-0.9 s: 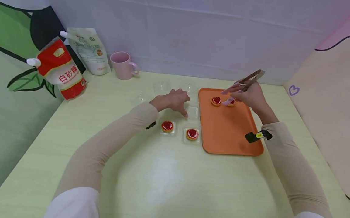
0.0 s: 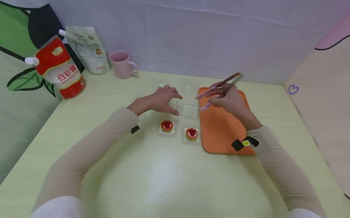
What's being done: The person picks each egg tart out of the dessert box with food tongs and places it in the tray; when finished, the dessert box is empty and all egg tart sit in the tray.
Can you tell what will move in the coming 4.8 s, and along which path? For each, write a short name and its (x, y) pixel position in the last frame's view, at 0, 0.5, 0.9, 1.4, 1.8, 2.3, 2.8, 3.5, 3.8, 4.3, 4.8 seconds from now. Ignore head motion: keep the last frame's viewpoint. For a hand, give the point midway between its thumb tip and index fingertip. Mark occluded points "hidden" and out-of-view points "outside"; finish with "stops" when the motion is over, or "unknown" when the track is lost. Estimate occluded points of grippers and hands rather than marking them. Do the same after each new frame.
metal food tongs with pink tips: (220, 89) (202, 98) (188, 104) (180, 108) (177, 109) (176, 109) (176, 110) (179, 109) (188, 103) (219, 95) (232, 98)
egg tart with red topping: (167, 125) (167, 125) (167, 125) (167, 125) (167, 125) (166, 125) (166, 125) (168, 125) (174, 117) (201, 107) (215, 109)
left hand: (176, 107) (164, 120) (160, 124) stops
right hand: (204, 95) (186, 103) (175, 111) (168, 116) (166, 118) (165, 118) (165, 118) (167, 117) (175, 110) (202, 102) (217, 103)

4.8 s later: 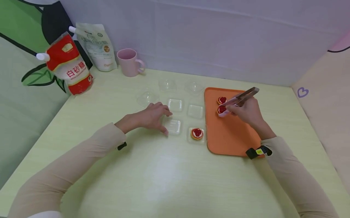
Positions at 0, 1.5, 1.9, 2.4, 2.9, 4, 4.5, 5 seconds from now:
metal food tongs with pink tips: (240, 99) (244, 97) (242, 96) (234, 101) (221, 112) (212, 119) stops
left hand: (165, 124) (165, 124) (166, 123) (174, 121) (188, 130) unknown
right hand: (224, 104) (227, 101) (225, 99) (215, 106) (205, 119) (199, 125) stops

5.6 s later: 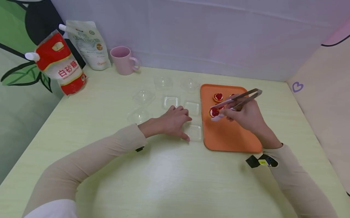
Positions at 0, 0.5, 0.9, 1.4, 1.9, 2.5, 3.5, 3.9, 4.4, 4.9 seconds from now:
metal food tongs with pink tips: (237, 102) (252, 98) (252, 98) (252, 97) (256, 95) (263, 94) (252, 90) (265, 100) (267, 112) (269, 115)
egg tart with red topping: (215, 112) (233, 108) stops
right hand: (218, 107) (235, 102) (236, 101) (237, 101) (240, 98) (247, 90) (248, 91) (258, 98) (261, 112) (264, 111)

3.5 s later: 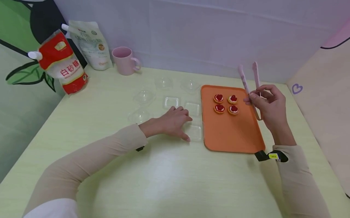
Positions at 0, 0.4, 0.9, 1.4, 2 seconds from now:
metal food tongs with pink tips: (252, 91) (264, 101) (267, 114) stops
right hand: (248, 91) (258, 99) (261, 113) (264, 112) (266, 112)

